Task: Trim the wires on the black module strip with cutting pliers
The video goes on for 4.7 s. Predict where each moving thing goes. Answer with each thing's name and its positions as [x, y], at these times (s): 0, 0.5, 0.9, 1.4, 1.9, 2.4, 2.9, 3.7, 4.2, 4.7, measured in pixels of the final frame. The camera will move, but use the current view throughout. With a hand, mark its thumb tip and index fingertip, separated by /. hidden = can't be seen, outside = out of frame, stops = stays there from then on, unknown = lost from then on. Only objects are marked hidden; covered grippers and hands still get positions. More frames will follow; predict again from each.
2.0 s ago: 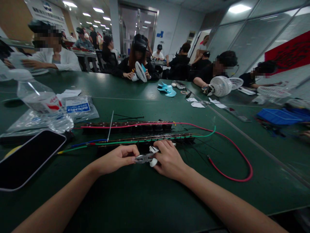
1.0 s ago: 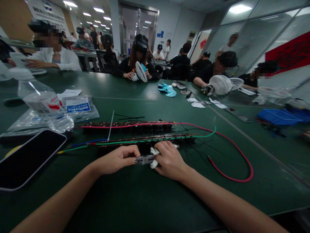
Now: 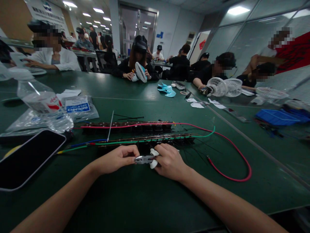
right hand: [153, 158]/[157, 161] [153, 159]/[157, 160] [154, 159]/[158, 162] [156, 159]/[160, 161] [155, 159]/[157, 158] [153, 159]/[155, 158] [153, 158]/[155, 158] [154, 160]/[154, 158] [153, 159]/[154, 157] [152, 159]/[153, 156]

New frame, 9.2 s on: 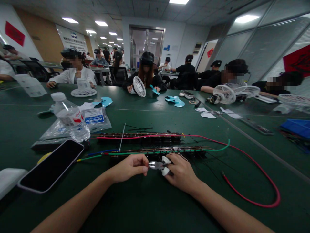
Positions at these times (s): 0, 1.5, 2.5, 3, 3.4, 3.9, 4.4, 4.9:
right hand: [165, 169]/[166, 170] [167, 175]/[161, 168] [165, 176]/[161, 170] [166, 176]/[161, 169] [163, 175]/[162, 170] stops

